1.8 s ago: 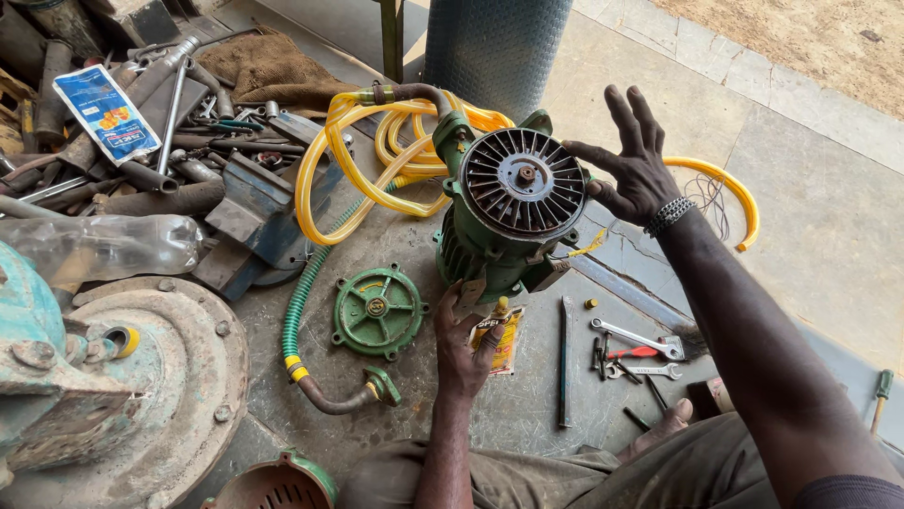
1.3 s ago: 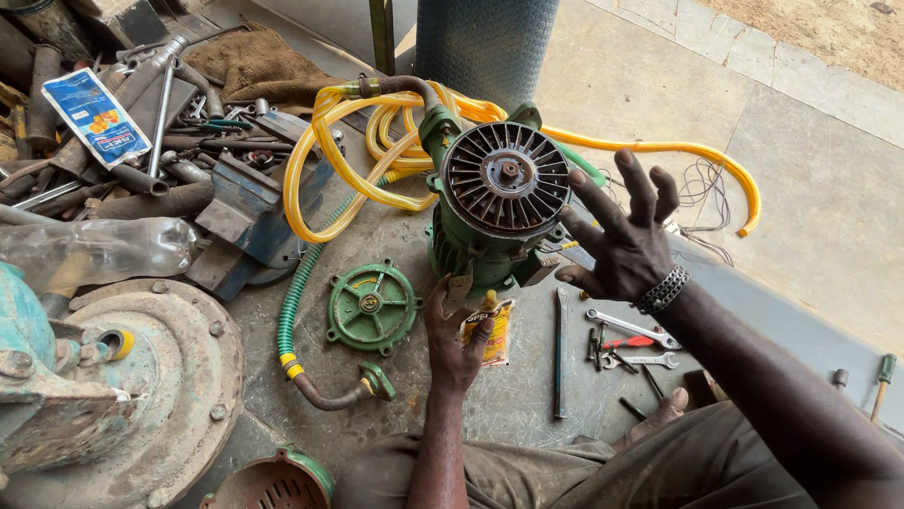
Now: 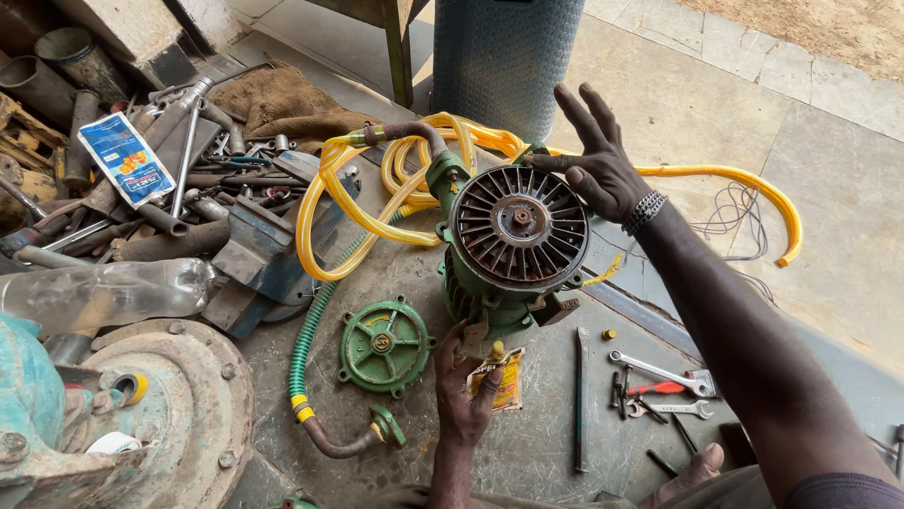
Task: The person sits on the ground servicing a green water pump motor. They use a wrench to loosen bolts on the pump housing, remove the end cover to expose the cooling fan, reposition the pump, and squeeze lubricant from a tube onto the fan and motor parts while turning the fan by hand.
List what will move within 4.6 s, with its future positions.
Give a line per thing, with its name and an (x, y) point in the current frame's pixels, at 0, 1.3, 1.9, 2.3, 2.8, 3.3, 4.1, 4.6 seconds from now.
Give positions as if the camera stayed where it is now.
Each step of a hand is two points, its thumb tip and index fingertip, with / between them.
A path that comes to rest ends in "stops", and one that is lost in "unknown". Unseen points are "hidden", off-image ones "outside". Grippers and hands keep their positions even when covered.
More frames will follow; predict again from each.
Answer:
round finned fan wheel: (521, 222) (525, 231) (541, 224) (545, 220) (528, 226) (525, 235) (520, 231) (518, 230)
right hand: (568, 174)/(533, 159) (507, 97)/(485, 136) (471, 129)/(484, 191) (512, 125)/(518, 158) (464, 180)/(478, 194) (463, 202)/(474, 209) (596, 176)/(563, 194) (533, 337)/(561, 275)

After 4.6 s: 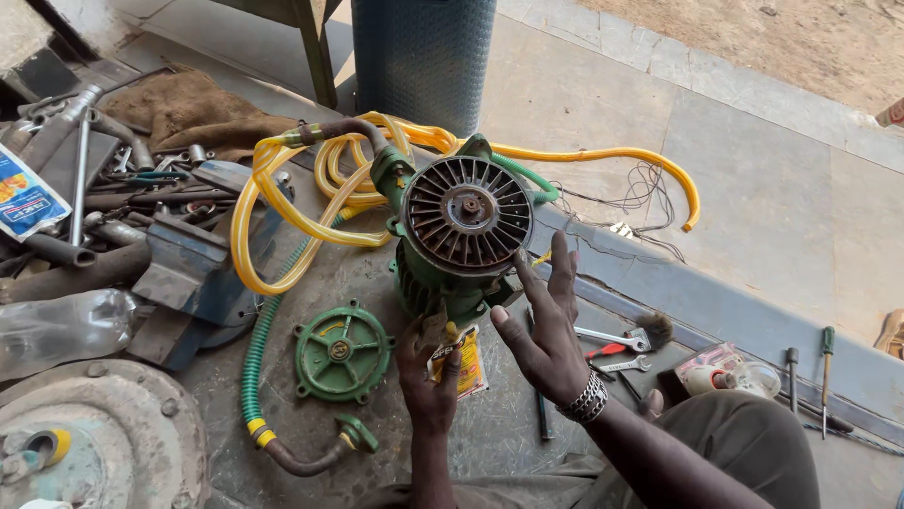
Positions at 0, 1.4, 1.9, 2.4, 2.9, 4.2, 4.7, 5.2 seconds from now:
green water pump motor: (455, 240) (456, 239) (455, 239) (453, 239) (453, 236) (451, 245) (450, 243) (440, 253)
yellow lubricant tube: (459, 359) (459, 359) (460, 359) (462, 357) (461, 357) (467, 357) (468, 357) (479, 354)
left hand: (458, 351)/(443, 329) (457, 349)/(442, 322) (458, 348)/(442, 322) (462, 347)/(445, 321) (464, 347)/(451, 326) (468, 350)/(458, 337) (464, 353)/(456, 344) (483, 352)/(472, 341)
right hand: (497, 314)/(516, 251) (573, 224)/(540, 193) (538, 245)/(536, 207) (528, 294)/(531, 235) (473, 308)/(468, 268) (495, 349)/(487, 312) (479, 371)/(467, 320) (443, 305)/(435, 233)

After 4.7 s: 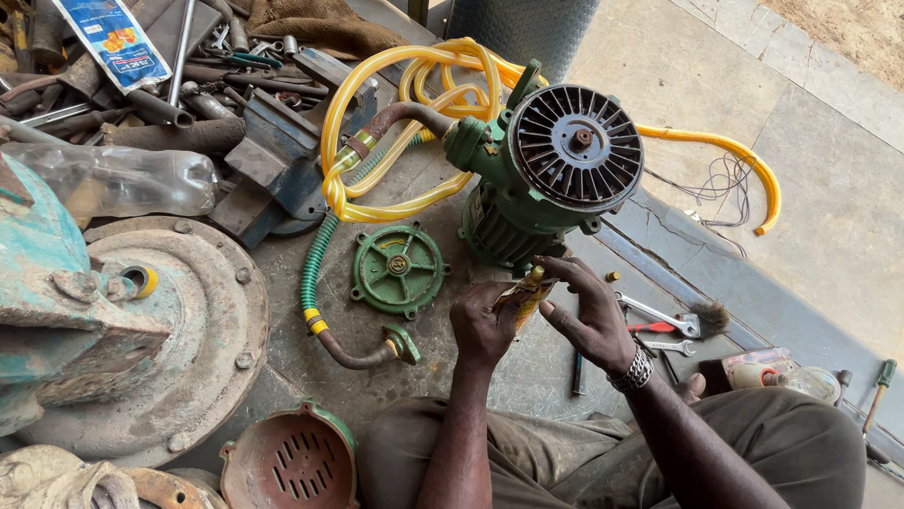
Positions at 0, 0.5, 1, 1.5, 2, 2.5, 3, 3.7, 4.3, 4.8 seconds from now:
green water pump motor: (542, 177) (529, 185) (522, 182) (519, 180) (529, 175) (530, 174) (529, 177) stops
round finned fan wheel: (579, 143) (575, 143) (568, 127) (595, 129) (567, 135) (583, 139) (566, 138) (576, 130) (559, 128) (564, 130)
yellow lubricant tube: (525, 297) (536, 297) (544, 305) stops
left hand: (523, 292)/(515, 283) (541, 295)/(532, 284) (550, 303)/(539, 294) stops
right hand: (541, 308)/(539, 258) (526, 233)/(538, 157) (497, 198)/(537, 137) (497, 216)/(531, 138) (542, 169)/(531, 116) (562, 160)/(549, 118) (540, 171)/(524, 140) (507, 188)/(517, 132) (541, 159)/(528, 124) (535, 174)/(519, 117)

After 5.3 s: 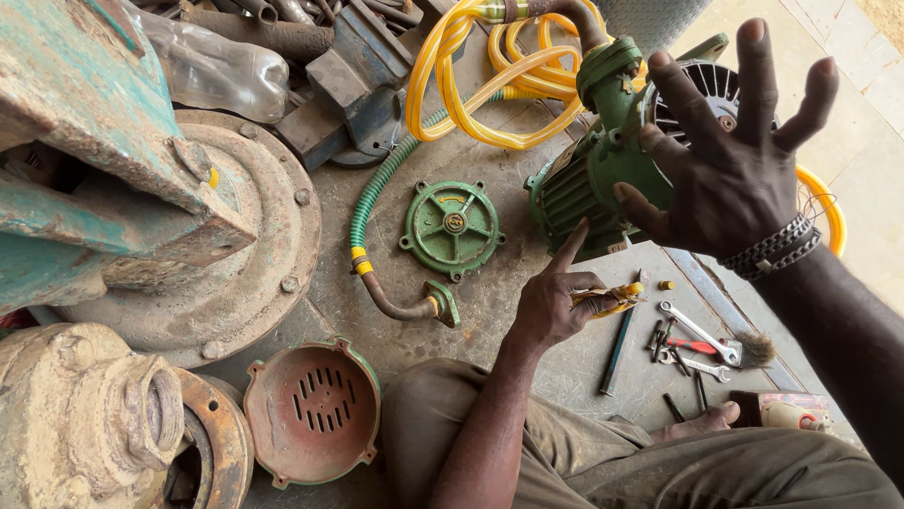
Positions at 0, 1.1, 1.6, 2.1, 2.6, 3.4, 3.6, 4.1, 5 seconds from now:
green water pump motor: (621, 158) (624, 161) (626, 157) (637, 160) (635, 160) (631, 159) (633, 158) (634, 159) (643, 160)
right hand: (633, 182)/(654, 135) (704, 203)/(668, 182) (632, 228)/(653, 124) (682, 242)/(699, 201) (642, 223)/(716, 225) (678, 139)/(647, 120) (704, 167)/(668, 140) (657, 253)/(682, 169) (702, 255)/(734, 215)

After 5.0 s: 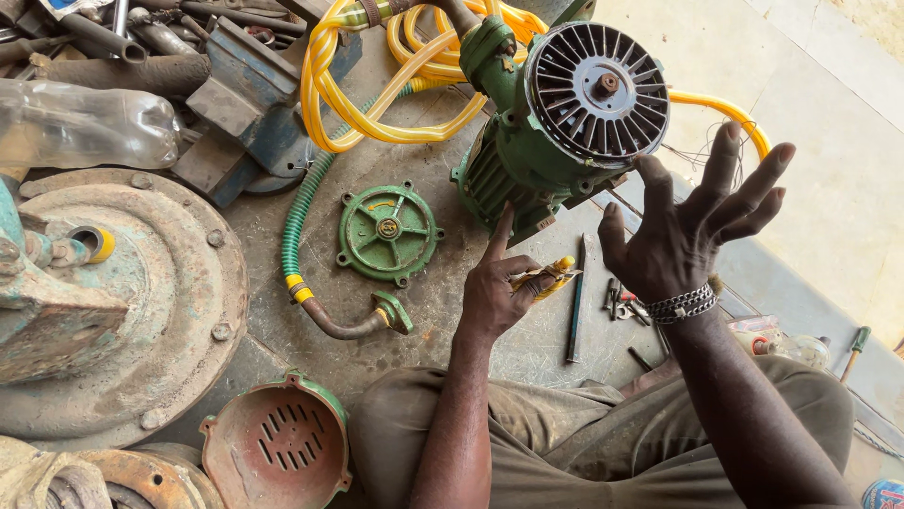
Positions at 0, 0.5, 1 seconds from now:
right hand: (621, 213)/(642, 169) (601, 208)/(587, 170) (634, 205)/(629, 167)

